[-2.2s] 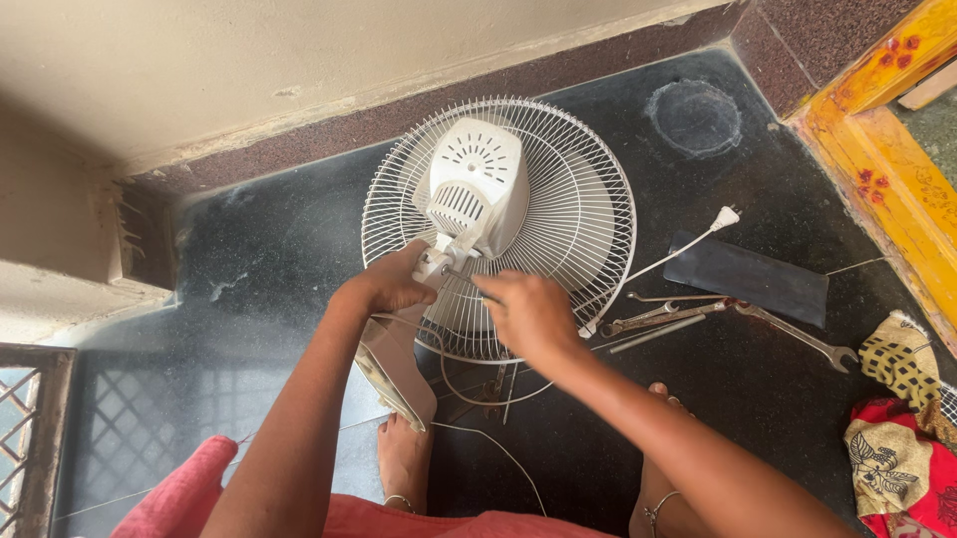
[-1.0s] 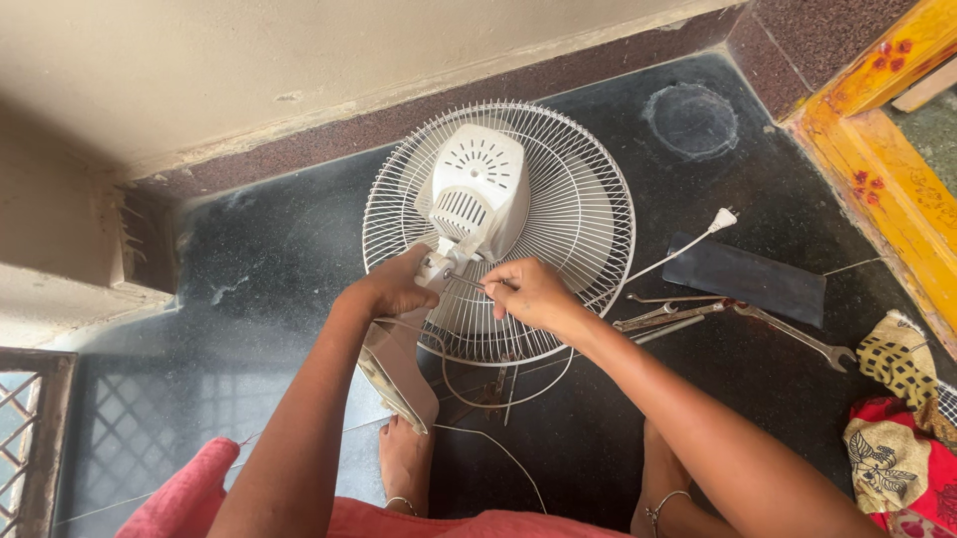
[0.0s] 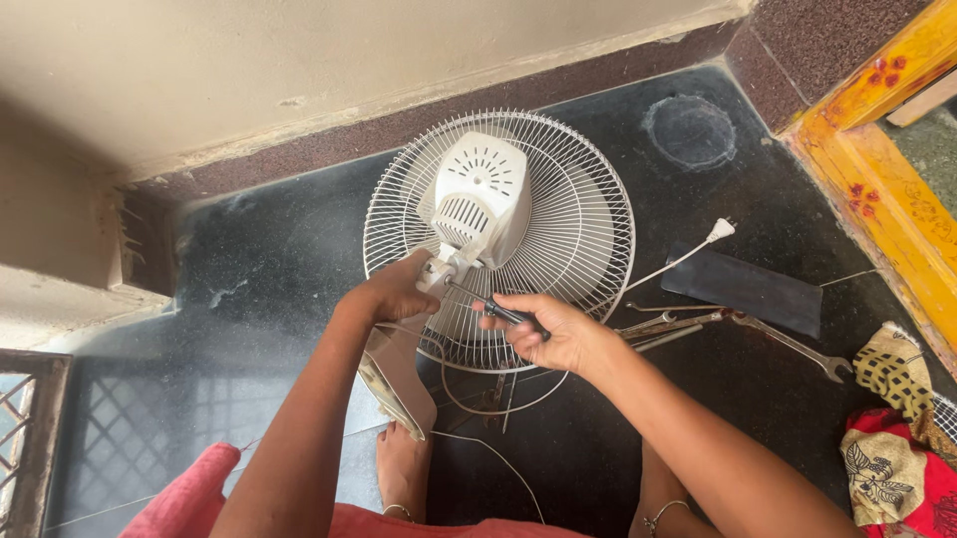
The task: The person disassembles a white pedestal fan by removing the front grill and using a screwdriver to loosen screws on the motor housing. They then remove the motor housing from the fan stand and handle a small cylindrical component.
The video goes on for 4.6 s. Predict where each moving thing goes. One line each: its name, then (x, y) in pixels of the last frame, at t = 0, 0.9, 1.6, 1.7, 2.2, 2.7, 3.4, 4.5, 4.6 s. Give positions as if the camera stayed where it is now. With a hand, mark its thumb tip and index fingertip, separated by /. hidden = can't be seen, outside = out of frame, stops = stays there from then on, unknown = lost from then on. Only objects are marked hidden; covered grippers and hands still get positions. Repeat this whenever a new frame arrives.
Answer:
black-handled screwdriver: (499, 311) hidden hidden hidden hidden (487, 310) (461, 317) (490, 287) (487, 284)
right hand: (494, 297)/(476, 303) (508, 303)/(485, 284) (499, 299)/(485, 288) (494, 307)/(493, 284) (505, 307)/(492, 292) (484, 306)/(479, 321) (459, 276)/(458, 293) (458, 277)/(467, 283) (456, 279)/(463, 284)

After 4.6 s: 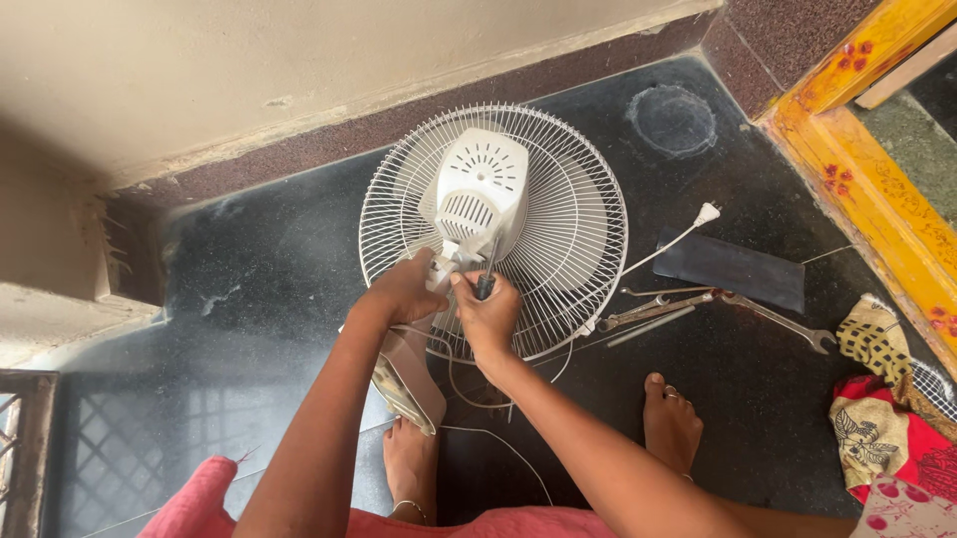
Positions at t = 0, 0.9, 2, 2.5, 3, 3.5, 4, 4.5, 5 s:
black-handled screwdriver: (484, 281) (479, 302) (498, 335) (499, 314) (504, 308) (506, 307) (507, 307) (508, 304) hidden
right hand: (453, 277)/(460, 282) (456, 277)/(459, 286) (488, 309)/(467, 315) (478, 292)/(455, 304) (479, 290)/(458, 302) (479, 291)/(460, 303) (480, 288)/(461, 301) (480, 290)/(463, 300) (495, 289)/(473, 270)

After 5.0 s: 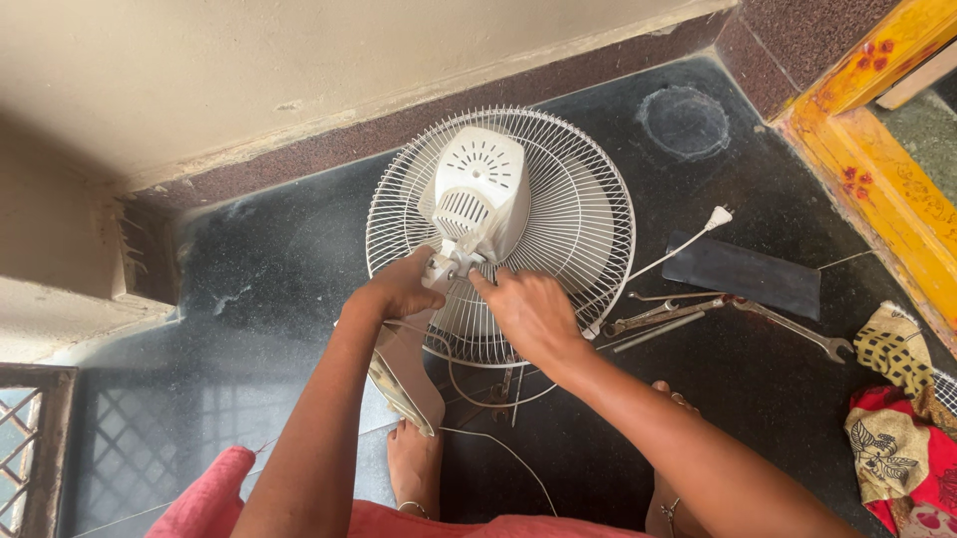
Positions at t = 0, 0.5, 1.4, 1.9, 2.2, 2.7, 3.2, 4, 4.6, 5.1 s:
black-handled screwdriver: hidden hidden hidden hidden (507, 303) (475, 314) (477, 303) (480, 284) (484, 281) (478, 293)
left hand: (439, 309)/(432, 260) (442, 308)/(438, 262) (438, 309)/(435, 258) (438, 309)/(434, 258) (440, 306)/(436, 260) (455, 310)/(436, 264) (455, 310)/(435, 262) (458, 306)/(435, 263) (450, 307)/(436, 264) (459, 308)/(439, 263)
right hand: (501, 290)/(480, 271) (503, 301)/(470, 274) (498, 296)/(480, 268) (504, 296)/(484, 269) (485, 315)/(492, 319) (464, 269)/(458, 293) (458, 273)/(462, 284) (456, 278)/(460, 278) (461, 268)/(466, 271) (459, 268)/(459, 280)

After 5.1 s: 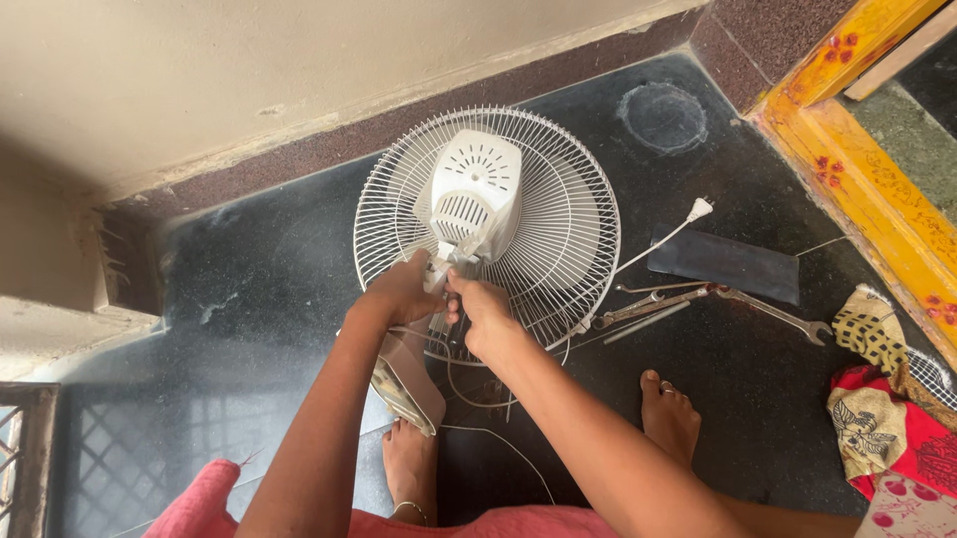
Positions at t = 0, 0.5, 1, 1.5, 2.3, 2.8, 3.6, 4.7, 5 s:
black-handled screwdriver: (468, 293) (463, 305) (457, 317) (464, 317) (485, 315) (569, 335) (710, 368) stops
right hand: (449, 269)/(449, 281) (452, 267)/(453, 278) (457, 267)/(450, 287) (456, 271)/(456, 286) (492, 287)/(488, 288) (703, 345)/(743, 320) (445, 260)/(441, 269) (447, 262)/(444, 284) (445, 269)/(447, 275)

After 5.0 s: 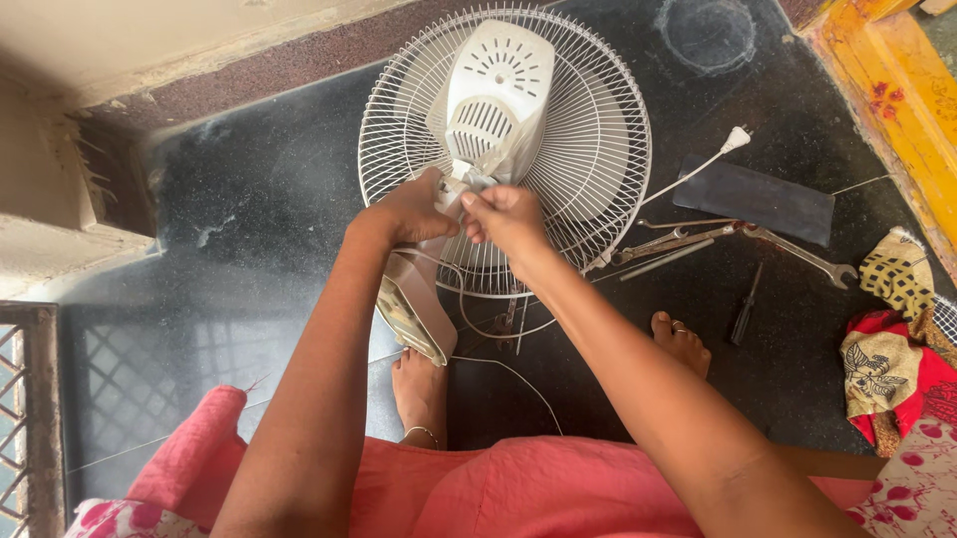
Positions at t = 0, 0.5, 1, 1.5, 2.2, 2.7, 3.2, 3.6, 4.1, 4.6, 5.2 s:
white fan: (486, 163) (487, 166) (484, 184) (489, 174) (488, 178) (487, 175) (489, 175) (489, 176) (488, 175) (490, 174) (486, 165)
right hand: (465, 197)/(467, 205) (469, 192)/(463, 210) (466, 204)/(468, 208) (464, 209)/(466, 215) (466, 207)/(468, 214) (461, 200)/(460, 218) (472, 199)/(466, 225) (467, 211)/(472, 210) (473, 195)/(465, 223) (467, 209)/(479, 209) (467, 207)/(481, 207)

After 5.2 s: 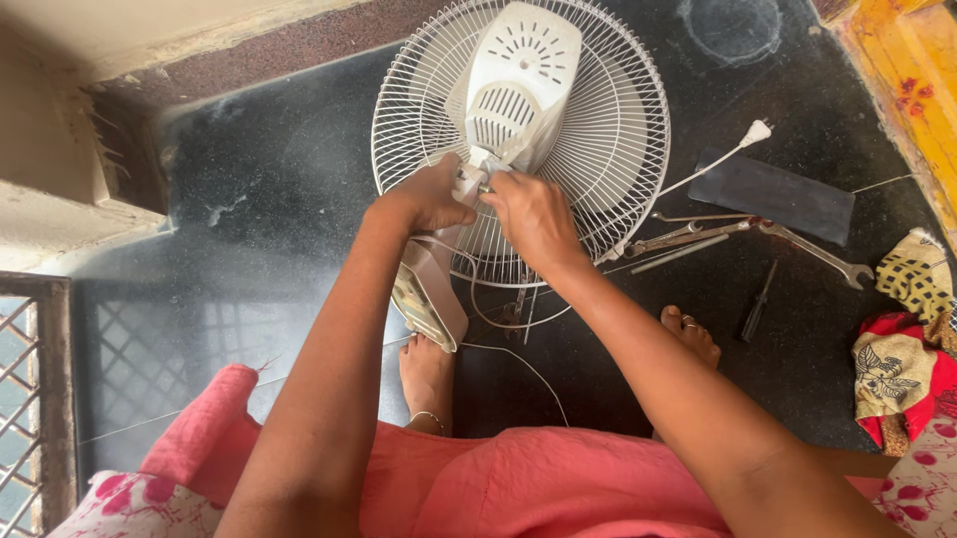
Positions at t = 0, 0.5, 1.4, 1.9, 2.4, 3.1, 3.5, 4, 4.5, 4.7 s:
right hand: (480, 193)/(494, 193) (480, 182)/(476, 197) (482, 194)/(491, 195) (487, 191)/(484, 193) (484, 196)/(487, 201) (486, 200)/(488, 204) (488, 187)/(480, 212) (484, 188)/(489, 199) (487, 192)/(481, 211) (481, 203)/(480, 215)

